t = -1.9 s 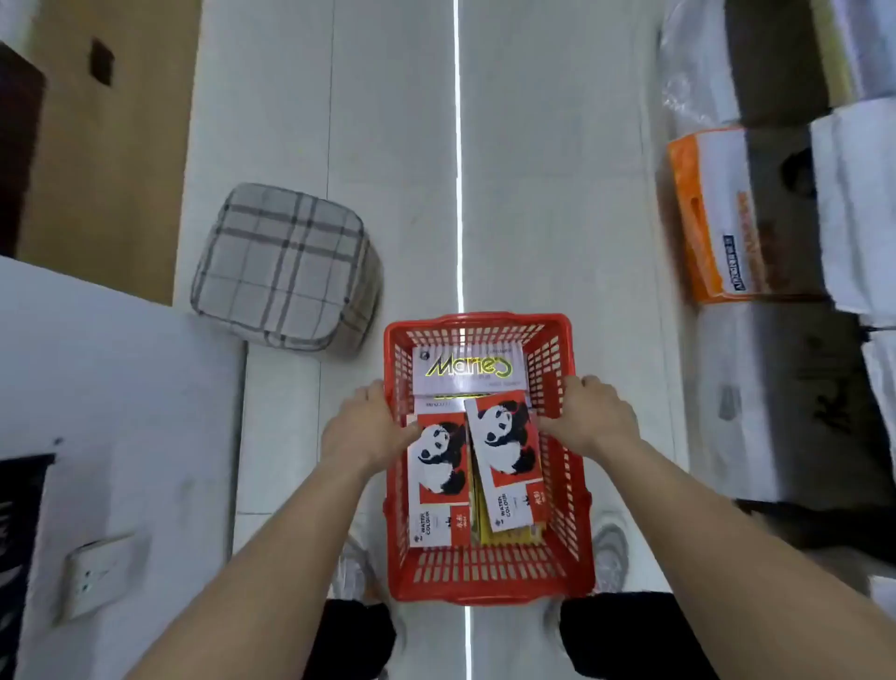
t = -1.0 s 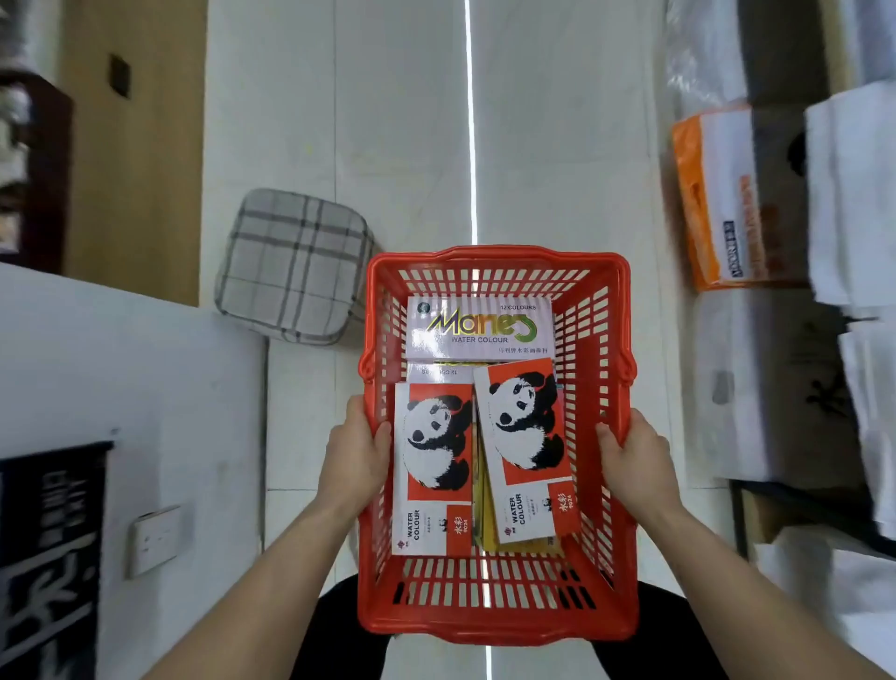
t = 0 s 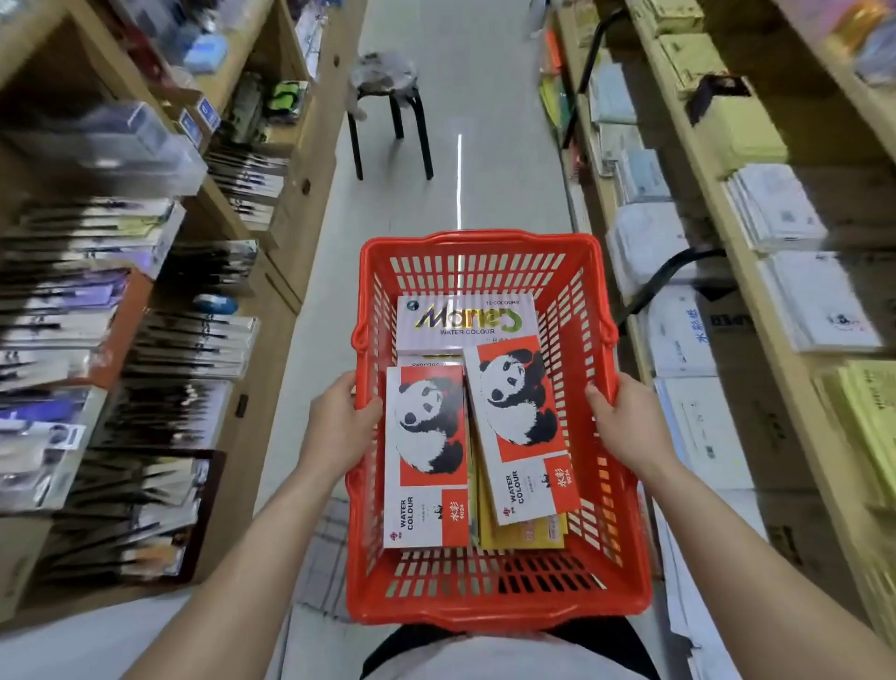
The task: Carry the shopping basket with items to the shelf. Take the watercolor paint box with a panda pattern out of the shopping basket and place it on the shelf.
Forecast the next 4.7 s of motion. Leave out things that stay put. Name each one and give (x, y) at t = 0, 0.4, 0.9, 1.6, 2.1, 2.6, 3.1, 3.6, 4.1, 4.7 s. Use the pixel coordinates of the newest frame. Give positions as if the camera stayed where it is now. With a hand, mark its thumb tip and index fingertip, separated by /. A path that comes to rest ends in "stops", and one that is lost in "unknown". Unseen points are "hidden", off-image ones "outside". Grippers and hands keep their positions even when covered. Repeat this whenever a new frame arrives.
red plastic shopping basket: (490, 423) (460, 225) (428, 83) (391, 2) (377, 15) (375, 20) (375, 20) (375, 18) (371, 6) (371, 6)
stack of panda watercolor boxes: (519, 428) (484, 201) (439, 48) outside outside outside (379, 12) (376, 13) outside outside
stack of panda watercolor boxes: (426, 454) (413, 224) (388, 70) outside outside (350, 4) (350, 11) (349, 9) outside (352, 13)
stack of white Marie's watercolor boxes: (468, 321) (438, 151) (406, 28) outside outside stops
left hand: (384, 392)/(385, 384) (376, 178)/(378, 169) (358, 30)/(359, 27) outside outside (336, 1)/(336, 2) (334, 7)/(335, 9) (341, 3)/(334, 9) outside (362, 22)/(341, 18)
right hand: (589, 382)/(590, 382) (528, 168)/(532, 177) (474, 21)/(480, 33) outside outside outside (374, 1)/(387, 17) (371, 7)/(387, 13) outside outside

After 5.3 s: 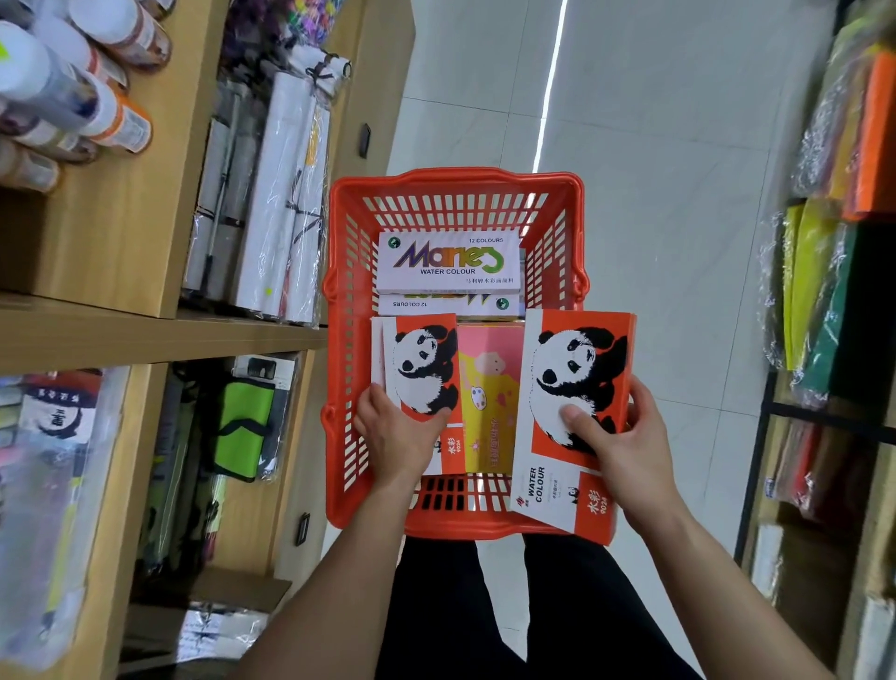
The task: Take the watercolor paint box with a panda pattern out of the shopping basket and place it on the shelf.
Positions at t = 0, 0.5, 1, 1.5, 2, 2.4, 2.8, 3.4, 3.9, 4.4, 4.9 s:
stack of panda watercolor boxes: (573, 421) (573, 420) (569, 424) (527, 542) hidden hidden hidden hidden hidden hidden hidden
stack of panda watercolor boxes: (420, 394) (453, 398) (446, 412) (314, 551) hidden hidden hidden hidden hidden hidden hidden
left hand: (448, 406)/(372, 386) (456, 410)/(393, 381) (457, 414)/(406, 382) (301, 552)/(263, 496) unknown
right hand: (567, 407)/(601, 372) (565, 406)/(600, 375) (562, 407)/(596, 374) (518, 498)/(537, 436) unknown

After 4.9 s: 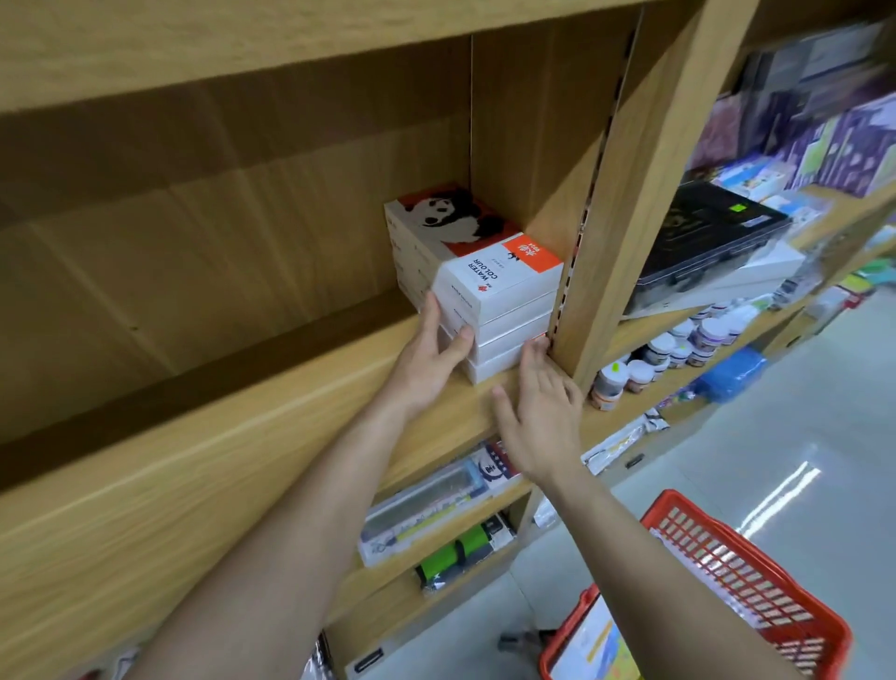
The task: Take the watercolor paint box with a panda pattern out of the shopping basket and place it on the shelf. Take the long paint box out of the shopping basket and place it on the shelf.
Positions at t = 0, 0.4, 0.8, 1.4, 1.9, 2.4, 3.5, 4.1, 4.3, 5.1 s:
stack of long white paint boxes with colorful art: (595, 648) (595, 648) (595, 648) (595, 648) (595, 648) (602, 653) (602, 654) (621, 650) (627, 654) (648, 648)
left hand: (475, 325)/(435, 283) (465, 378)/(464, 347) (569, 564)/(573, 551) (611, 594)/(607, 564) (613, 603)/(609, 570) (606, 602)/(603, 576) (607, 604)/(603, 583) (610, 598)/(612, 588) (613, 597)/(611, 588) (632, 599)/(609, 586)
right hand: (501, 384)/(532, 341) (520, 406)/(543, 367) (713, 637)/(732, 632) (657, 627)/(673, 621) (624, 613)/(642, 611) (611, 617)/(639, 606) (603, 616)/(626, 614) (629, 632)/(640, 604) (635, 662)/(649, 622) (671, 624)/(693, 620)

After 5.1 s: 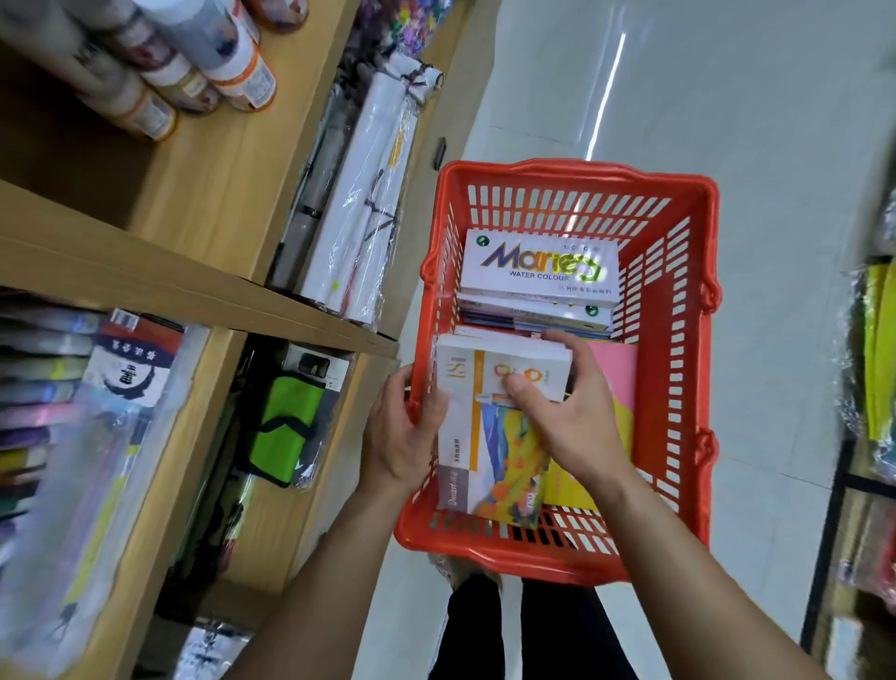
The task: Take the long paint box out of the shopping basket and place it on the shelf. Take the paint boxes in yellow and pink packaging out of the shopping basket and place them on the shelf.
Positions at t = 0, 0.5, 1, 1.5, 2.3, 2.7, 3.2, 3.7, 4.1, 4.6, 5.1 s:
red plastic shopping basket: (564, 367) (564, 367) (564, 367) (564, 367) (564, 367) (564, 367) (564, 367) (564, 367) (564, 367) (564, 367) (564, 348)
stack of long white paint boxes with colorful art: (497, 425) (545, 476) hidden hidden hidden hidden hidden hidden hidden hidden hidden
left hand: (447, 386)/(430, 372) (482, 546)/(425, 407) unknown
right hand: (505, 382)/(536, 338) (609, 406)/(561, 320) unknown

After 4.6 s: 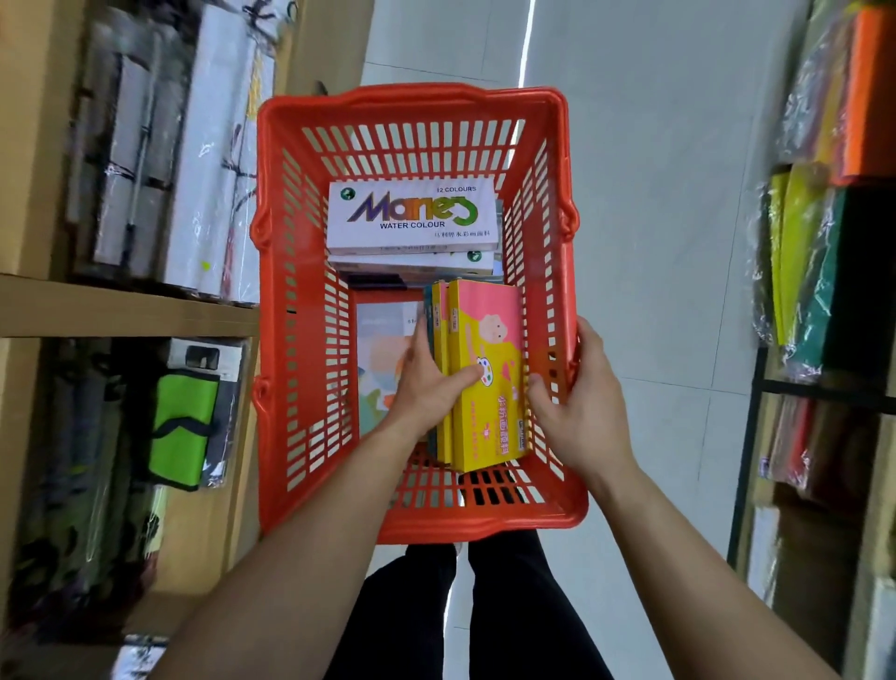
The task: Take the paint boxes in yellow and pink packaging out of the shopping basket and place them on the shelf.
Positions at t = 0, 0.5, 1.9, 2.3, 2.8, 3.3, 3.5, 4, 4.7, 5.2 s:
red plastic shopping basket: (417, 311) (406, 301) (443, 389) (448, 404) (452, 420) stops
stack of yellow and pink paint boxes: (480, 374) (379, 378) (321, 571) (296, 615) outside hidden hidden hidden hidden hidden
left hand: (488, 365)/(432, 308) (361, 373)/(263, 256) (283, 592)/(273, 509) (256, 633)/(224, 522) unknown
right hand: (534, 375)/(561, 319) (480, 387)/(553, 302) (491, 603)/(518, 622) (498, 643)/(525, 646) unknown

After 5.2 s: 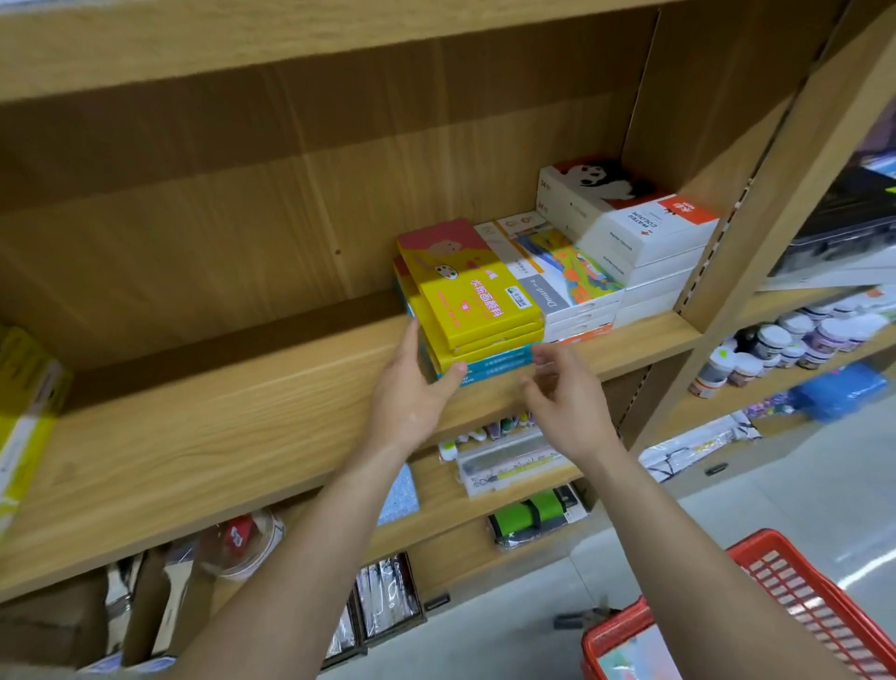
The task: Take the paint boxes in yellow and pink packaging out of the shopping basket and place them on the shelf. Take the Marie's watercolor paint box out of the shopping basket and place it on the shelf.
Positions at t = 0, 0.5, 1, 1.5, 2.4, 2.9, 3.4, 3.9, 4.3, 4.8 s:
stack of white Marie's watercolor boxes: (778, 640) (778, 640) (778, 640) (778, 640) (770, 633) (769, 634) (751, 649) (748, 653) (747, 655) (748, 665)
left hand: (466, 362)/(421, 318) (641, 575)/(625, 544) outside/(722, 644) (703, 672)/(683, 639) (698, 668)/(690, 638) (713, 672)/(702, 639) (713, 664)/(683, 641) (731, 675)/(700, 644) (733, 671)/(716, 647) (729, 674)/(709, 642)
right hand: (523, 377)/(530, 352) (740, 583)/(753, 565) outside (796, 663)/outside (789, 655)/outside (782, 660)/outside outside (754, 648)/outside (746, 654)/(751, 671) (742, 651)/(742, 653)

